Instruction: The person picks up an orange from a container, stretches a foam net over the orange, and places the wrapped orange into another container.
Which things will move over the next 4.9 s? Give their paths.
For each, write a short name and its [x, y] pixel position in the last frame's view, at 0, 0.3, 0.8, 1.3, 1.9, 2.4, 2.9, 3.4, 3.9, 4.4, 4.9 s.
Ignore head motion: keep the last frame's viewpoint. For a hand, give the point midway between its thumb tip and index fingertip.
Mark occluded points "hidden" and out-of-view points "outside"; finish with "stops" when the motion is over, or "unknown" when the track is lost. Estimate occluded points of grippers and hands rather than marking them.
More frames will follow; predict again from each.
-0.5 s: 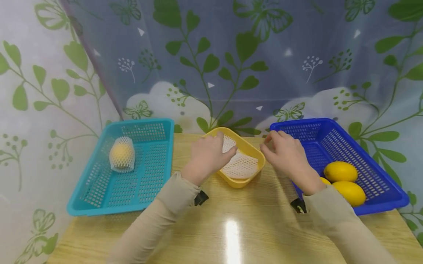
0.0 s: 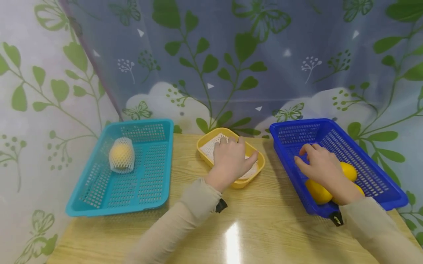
yellow-orange citrus fruit: [319, 191] [319, 191] [319, 191] [316, 188] [314, 188] [315, 186] [318, 182] [318, 179] [310, 179] [293, 187] [268, 200]
left hand: [248, 146] [264, 154] [283, 166] [291, 176] [293, 177] [294, 178] [293, 176] [288, 179] [272, 185] [256, 195] [243, 206]
right hand: [294, 156] [299, 167] [303, 178] [307, 183] [306, 184] [307, 182] [310, 180] [308, 177] [301, 176] [284, 184] [263, 194]

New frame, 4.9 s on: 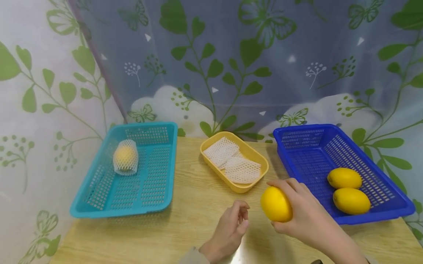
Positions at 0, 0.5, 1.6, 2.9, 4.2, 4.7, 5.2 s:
yellow-orange citrus fruit: [276, 204] [261, 208] [246, 223] [244, 224] [242, 219] stops
left hand: [247, 210] [237, 204] [243, 205] [250, 218] [245, 213] [246, 213] [244, 208]
right hand: [268, 199] [256, 204] [243, 209] [247, 205] stops

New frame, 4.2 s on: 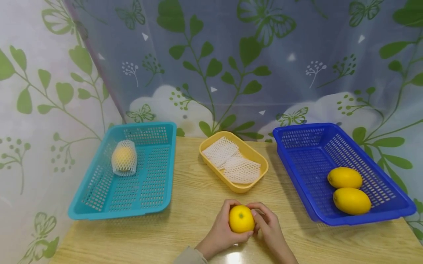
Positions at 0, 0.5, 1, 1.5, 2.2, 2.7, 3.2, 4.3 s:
left hand: [245, 213] [245, 214] [244, 209] [238, 196] [237, 166] [240, 161] [235, 162] [238, 155]
right hand: [248, 204] [247, 206] [247, 205] [249, 195] [247, 163] [242, 160] [244, 166] [249, 156]

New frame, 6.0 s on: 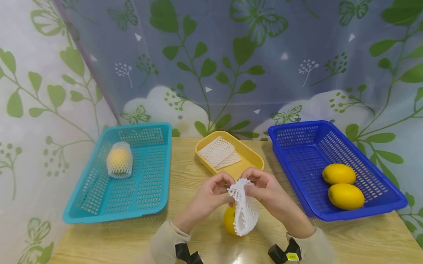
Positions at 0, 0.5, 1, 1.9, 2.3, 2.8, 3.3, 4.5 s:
white foam net sleeve: [244, 208] [248, 210] [249, 215] [245, 219] [240, 217] [238, 214] [238, 218] [236, 219]
left hand: [235, 188] [234, 192] [236, 194] [240, 198] [238, 198] [229, 189] [225, 194] [222, 200]
right hand: [240, 183] [235, 188] [236, 193] [238, 203] [242, 193] [248, 191] [249, 194] [246, 201]

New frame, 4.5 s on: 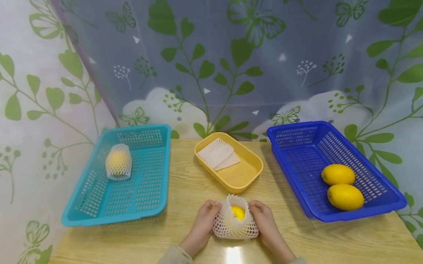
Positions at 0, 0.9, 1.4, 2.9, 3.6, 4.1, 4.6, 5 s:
yellow-orange citrus fruit: [236, 219] [236, 221] [237, 218] [237, 215] [236, 212] [232, 208] [234, 210] [234, 212]
left hand: [221, 201] [224, 202] [223, 202] [237, 210] [238, 211] [233, 206] stops
right hand: [245, 203] [245, 202] [243, 203] [241, 197] [239, 199] [245, 194] stops

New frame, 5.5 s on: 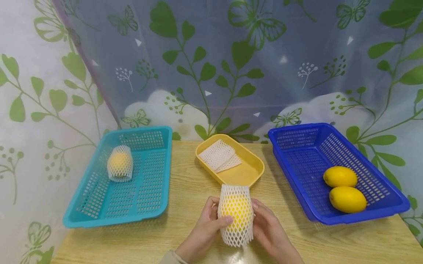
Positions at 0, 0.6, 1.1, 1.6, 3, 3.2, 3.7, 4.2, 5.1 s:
yellow-orange citrus fruit: [236, 212] [238, 210] [240, 208] [242, 208] [236, 215] [234, 215] [222, 205] [189, 198] [130, 168]
white foam net sleeve: [236, 216] [238, 214] [240, 211] [243, 212] [236, 217] [234, 217] [222, 208] [189, 201] [130, 171]
left hand: [228, 206] [229, 204] [226, 202] [227, 201] [231, 205] [229, 204] [218, 196] [186, 189] [132, 159]
right hand: [247, 200] [249, 199] [252, 199] [254, 198] [245, 204] [245, 202] [241, 190] unknown

